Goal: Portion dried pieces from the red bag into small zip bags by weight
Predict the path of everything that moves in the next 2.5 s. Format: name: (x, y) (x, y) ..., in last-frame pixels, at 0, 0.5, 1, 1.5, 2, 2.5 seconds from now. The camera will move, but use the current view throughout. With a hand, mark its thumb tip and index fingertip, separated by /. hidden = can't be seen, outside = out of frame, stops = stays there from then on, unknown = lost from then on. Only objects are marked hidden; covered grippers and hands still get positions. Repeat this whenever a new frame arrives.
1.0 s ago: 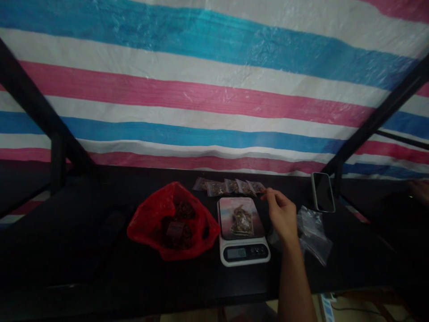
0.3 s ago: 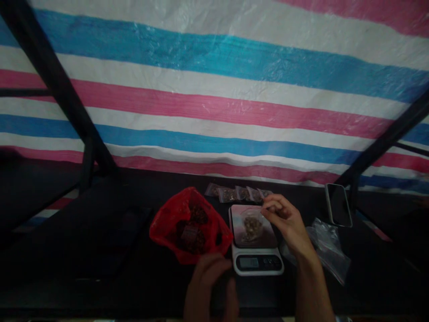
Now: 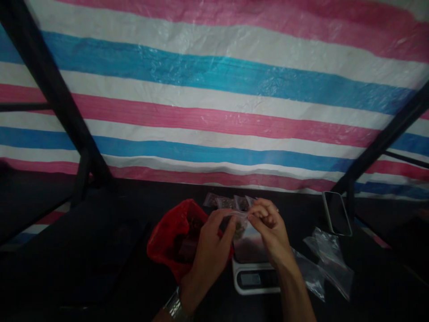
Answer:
small zip bag of dried pieces: (240, 225) (228, 229) (216, 227) (211, 229) (213, 233) (219, 237)
left hand: (234, 218)/(236, 215) (222, 220)/(227, 223) (209, 219)/(214, 219) (205, 224)/(210, 225) (207, 224)/(213, 229) (211, 233)/(217, 234)
right hand: (246, 213)/(253, 205) (226, 217)/(234, 210) (217, 214)/(225, 206) (210, 219)/(215, 211) (212, 222)/(217, 211) (217, 222)/(221, 215)

